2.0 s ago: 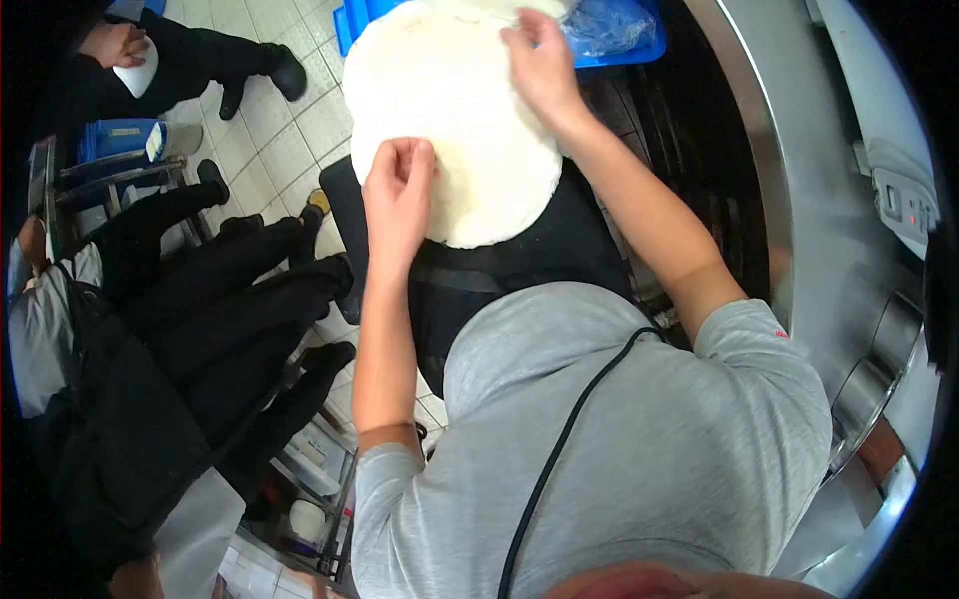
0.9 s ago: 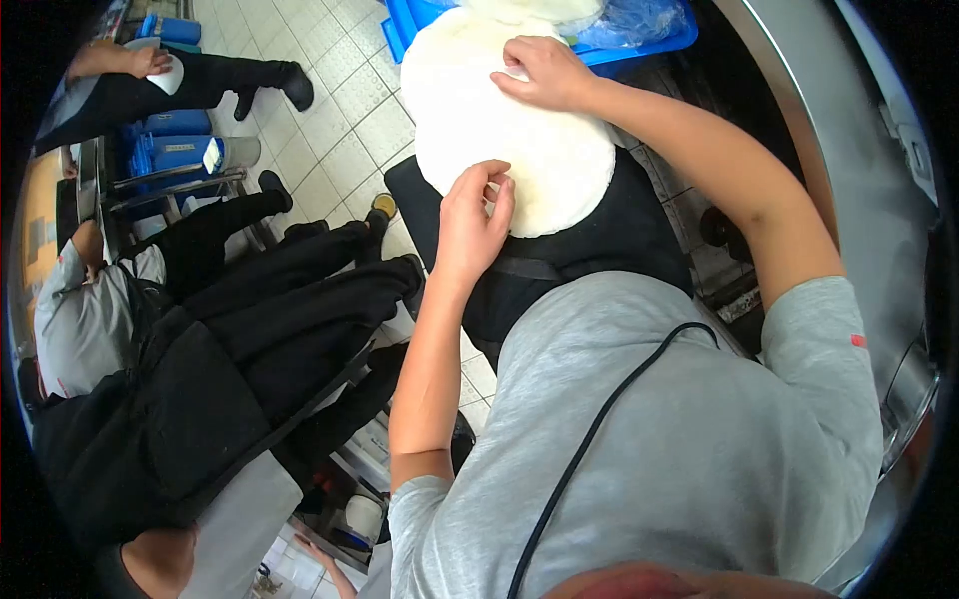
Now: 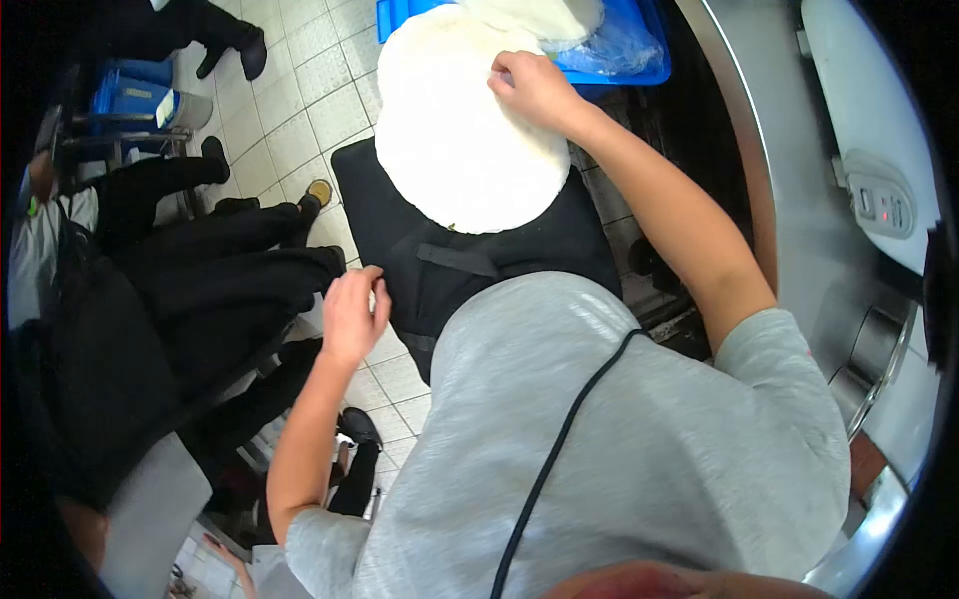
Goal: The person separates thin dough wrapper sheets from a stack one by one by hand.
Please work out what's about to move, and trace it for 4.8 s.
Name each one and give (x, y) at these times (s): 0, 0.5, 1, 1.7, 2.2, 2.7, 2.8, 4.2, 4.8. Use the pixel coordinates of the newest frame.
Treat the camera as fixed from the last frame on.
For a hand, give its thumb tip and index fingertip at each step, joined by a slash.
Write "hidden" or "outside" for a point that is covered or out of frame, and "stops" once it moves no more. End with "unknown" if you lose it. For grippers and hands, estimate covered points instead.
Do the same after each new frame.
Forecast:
left hand: (378, 284)/(378, 273) (444, 142)/(440, 119) (436, 92)/(439, 73) (427, 78)/(428, 71) (428, 119)/(430, 106) (413, 140)/(419, 121) (409, 137)/(413, 115) (423, 124)/(396, 115) (435, 150)/(425, 144)
right hand: (493, 79)/(496, 74) (477, 117)/(478, 110) (475, 63)/(487, 57) (508, 72)/(524, 69) (498, 112)/(499, 102) (515, 128)/(510, 110) (523, 126)/(520, 106) (546, 103)/(540, 91) (531, 122)/(535, 114)

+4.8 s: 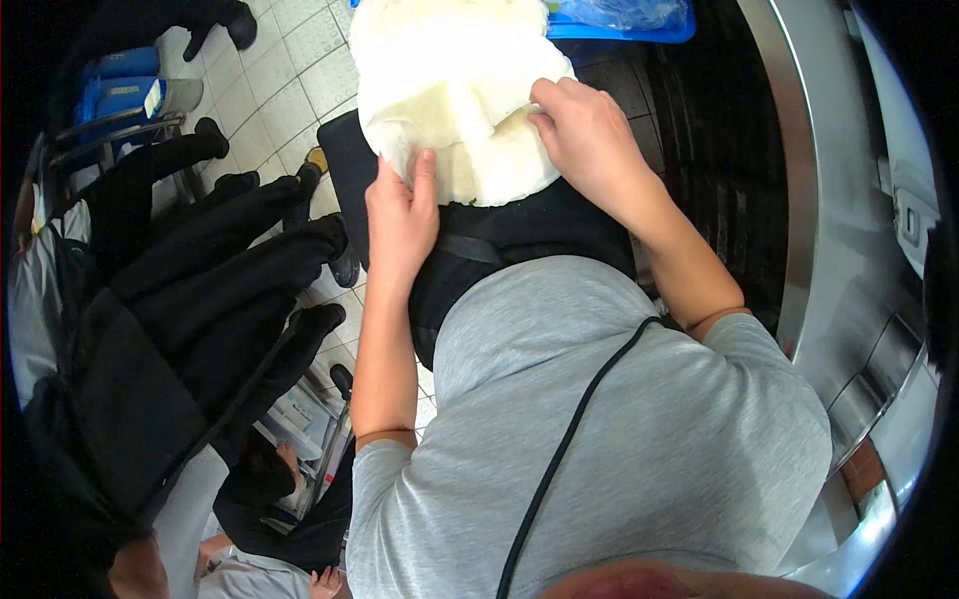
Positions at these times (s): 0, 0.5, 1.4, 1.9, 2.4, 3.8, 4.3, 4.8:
thin round dough wrapper: (465, 138) (478, 111) (468, 105) (495, 93) (540, 129) (472, 84) (552, 57) outside
left hand: (428, 151)/(418, 142) (483, 126)/(477, 107) (375, 53)/(352, 68) (460, 38)/(441, 11) (461, 38)/(443, 11) (366, 86)/(396, 58) (463, 109)/(483, 129) (462, 116)/(475, 135)
right hand: (535, 116)/(540, 107) (511, 121)/(520, 101) (521, 64)/(512, 51) (532, 84)/(507, 65) (581, 156)/(553, 152) (580, 49)/(548, 33) (580, 11)/outside outside

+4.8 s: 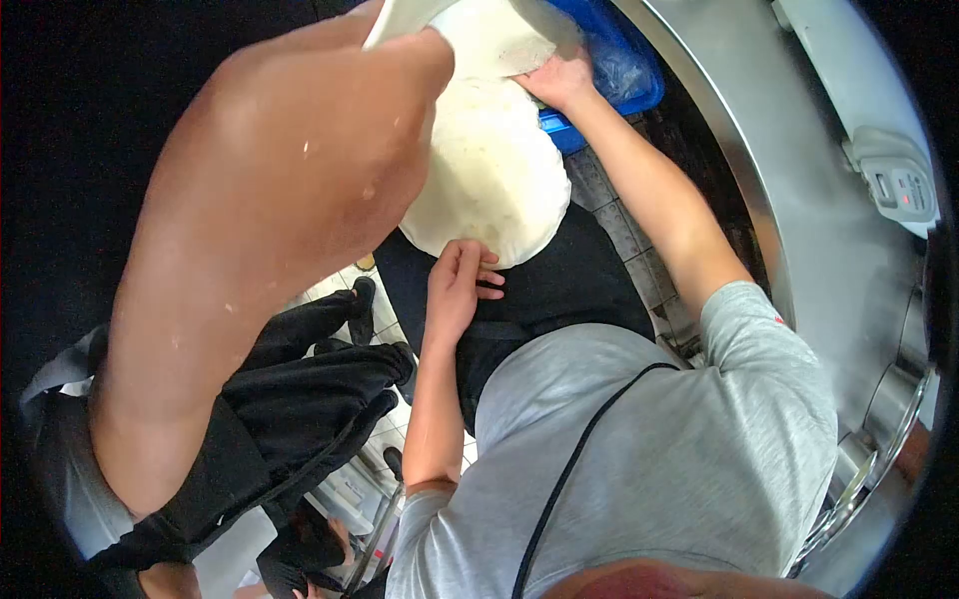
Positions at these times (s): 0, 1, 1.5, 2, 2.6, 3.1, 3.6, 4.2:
thin round dough wrapper: (502, 36) hidden hidden hidden (521, 68) stops
thin round dough wrapper: (484, 183) (476, 196) (482, 201) (481, 206) (474, 200) stops
stack of round dough wrappers: (484, 186) (477, 195) (487, 199) stops
left hand: (473, 239)/(486, 253) (466, 237)/(424, 222) (453, 239)/(400, 236) (469, 225)/(425, 205) (483, 232)/(441, 197) (482, 234)/(442, 203) (454, 208)/(420, 186) (438, 147)/(418, 129)
right hand: (562, 35)/(521, 24) (519, 149)/(534, 118) (526, 144)/(534, 116) (519, 158)/(530, 120) (515, 147)/(520, 130) (538, 155)/(537, 151) (520, 140)/(521, 127) (467, 138)/(476, 113)

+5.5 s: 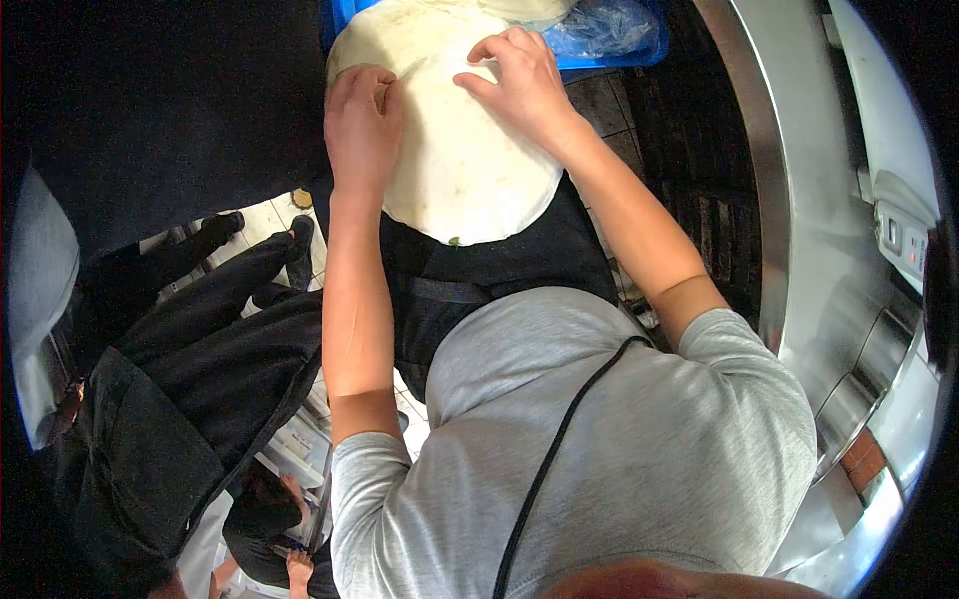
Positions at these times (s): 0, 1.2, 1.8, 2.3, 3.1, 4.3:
left hand: (394, 86)/(389, 79) (397, 97)/(386, 92) (389, 101)/(384, 93) (393, 101)/(391, 98) (403, 106)/(387, 91) (462, 75)/(463, 91)
right hand: (462, 79)/(476, 57) (476, 65)/(481, 62) (474, 70)/(480, 67) (467, 73)/(476, 65) (472, 76)/(473, 71) (491, 81)/(483, 72)

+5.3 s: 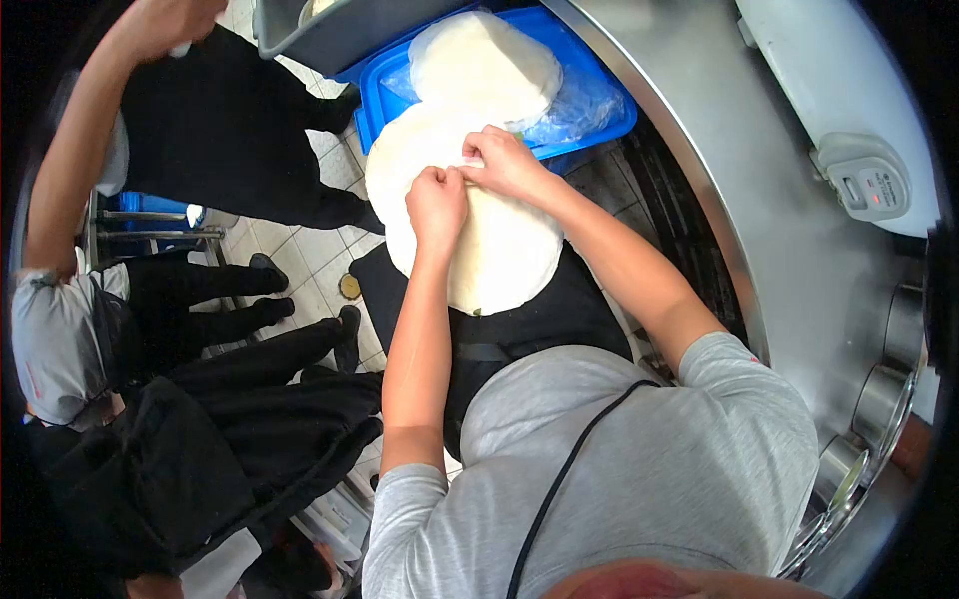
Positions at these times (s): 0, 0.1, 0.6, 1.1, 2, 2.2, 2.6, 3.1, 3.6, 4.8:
left hand: (455, 168)/(450, 189) (454, 173)/(449, 193) (449, 169)/(442, 192) (444, 178)/(439, 201) (417, 208)/(422, 180) (416, 203)/(420, 186) (415, 212)/(414, 200) (401, 216)/(401, 206) (398, 221)/(392, 216) (407, 249)/(393, 243)
right hand: (463, 169)/(470, 155) (460, 169)/(473, 156) (447, 170)/(472, 159) (445, 173)/(475, 160) (451, 180)/(471, 153) (469, 180)/(475, 154) (481, 198)/(476, 175) (514, 181)/(494, 170) (501, 177)/(497, 171) (502, 186)/(502, 177)

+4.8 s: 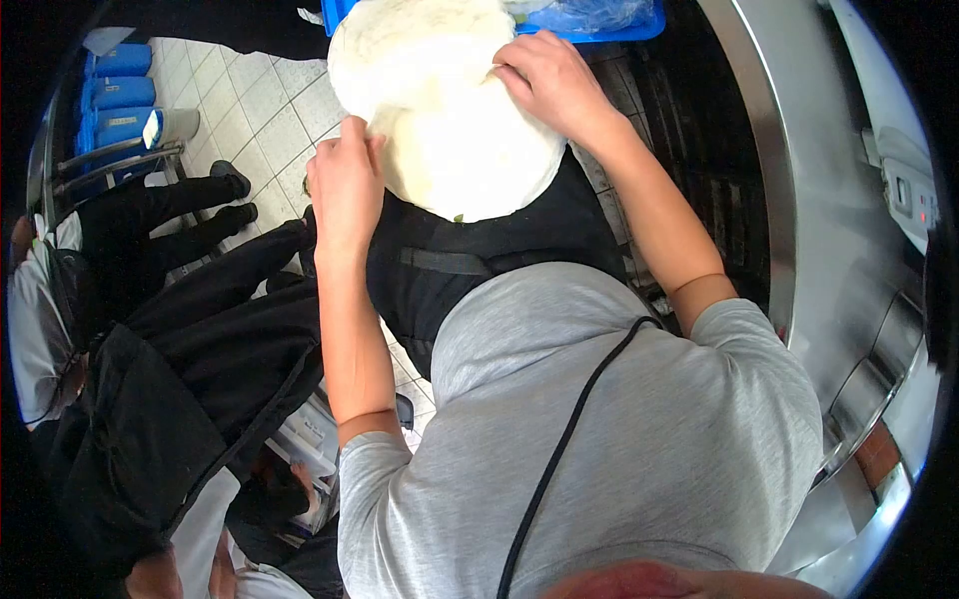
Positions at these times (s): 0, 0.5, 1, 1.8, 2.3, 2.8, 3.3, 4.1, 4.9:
thin round dough wrapper: (466, 141) (466, 139) (458, 138) (460, 137) (469, 142) (465, 147) (462, 151) (483, 168) (486, 185)
left hand: (376, 142)/(358, 136) (381, 153)/(365, 157) (397, 179)/(382, 188) (418, 158)/(417, 153) (431, 139)/(438, 150) (383, 134)/(404, 158) (392, 127)/(404, 110) (394, 125)/(403, 109) (431, 197)/(406, 184)
right hand: (501, 71)/(502, 61) (502, 74)/(503, 61) (498, 64)/(502, 58) (473, 86)/(473, 53) (439, 114)/(386, 69) (425, 105)/(400, 97) (487, 129)/(443, 121) (565, 147)/(508, 149) (553, 192)/(518, 146)

